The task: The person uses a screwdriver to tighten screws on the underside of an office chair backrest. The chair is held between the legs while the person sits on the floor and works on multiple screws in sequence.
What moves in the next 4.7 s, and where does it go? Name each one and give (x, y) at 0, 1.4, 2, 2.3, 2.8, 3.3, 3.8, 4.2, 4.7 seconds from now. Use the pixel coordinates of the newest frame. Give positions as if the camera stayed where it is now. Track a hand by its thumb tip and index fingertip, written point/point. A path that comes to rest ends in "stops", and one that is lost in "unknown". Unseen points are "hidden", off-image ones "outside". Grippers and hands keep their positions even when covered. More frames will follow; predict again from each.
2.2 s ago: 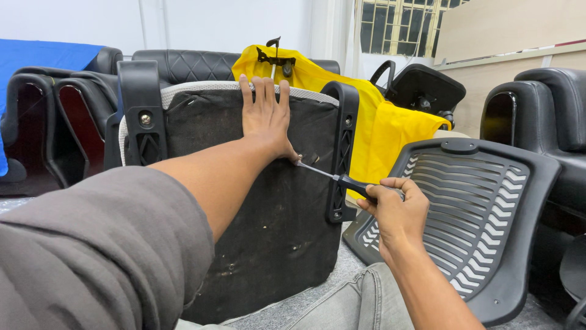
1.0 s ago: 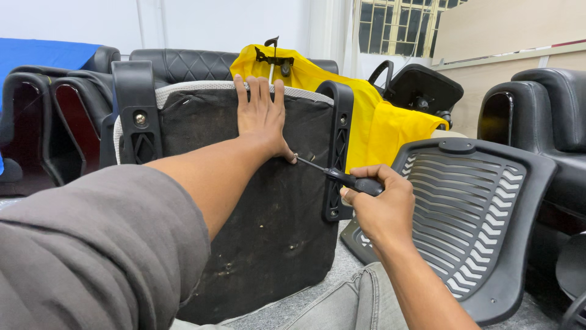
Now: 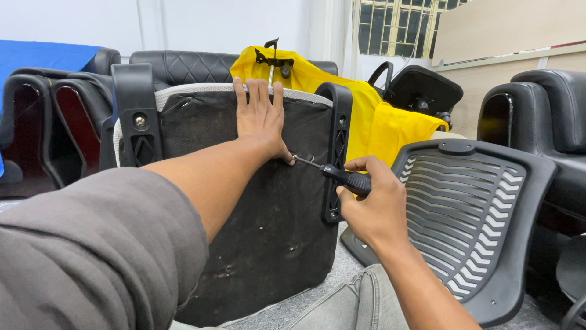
right hand: (344, 189)/(353, 172) (343, 184)/(351, 167) (348, 192)/(328, 173) (346, 185)/(350, 167) (338, 174)/(347, 163) (342, 181)/(346, 162) (344, 189)/(343, 169) (342, 188)/(346, 170) (341, 184)/(341, 170)

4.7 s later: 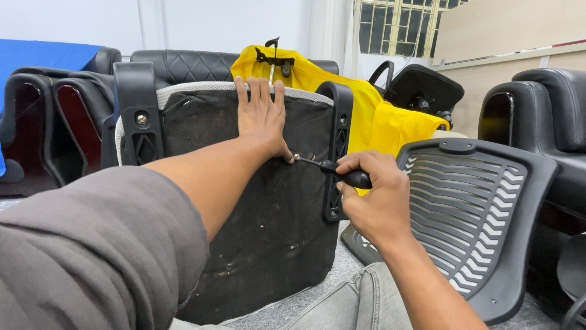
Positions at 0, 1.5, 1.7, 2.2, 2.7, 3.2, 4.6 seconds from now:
right hand: (343, 183)/(343, 169) (340, 176)/(345, 164) (338, 177)/(347, 161) (338, 184)/(344, 167) (343, 187)/(346, 168) (344, 186)/(349, 164) (359, 186)/(352, 163)

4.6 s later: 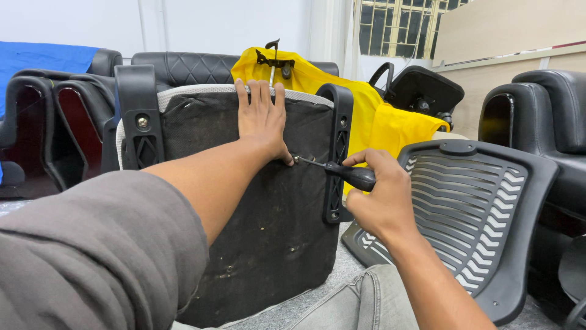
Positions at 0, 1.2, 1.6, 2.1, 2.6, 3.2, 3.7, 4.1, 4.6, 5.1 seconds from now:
black-handled screwdriver: (339, 171) (336, 172) (335, 170) (337, 171) (333, 186) (341, 167) (339, 171) (337, 174) (338, 174) (342, 176)
right hand: (357, 187)/(350, 164) (345, 189)/(348, 172) (346, 176)/(355, 161) (348, 184)/(354, 167) (334, 190)/(336, 173) (349, 173)/(357, 162) (343, 176)/(353, 162) (341, 177)/(348, 171) (345, 183)/(352, 172) (346, 186)/(358, 172)

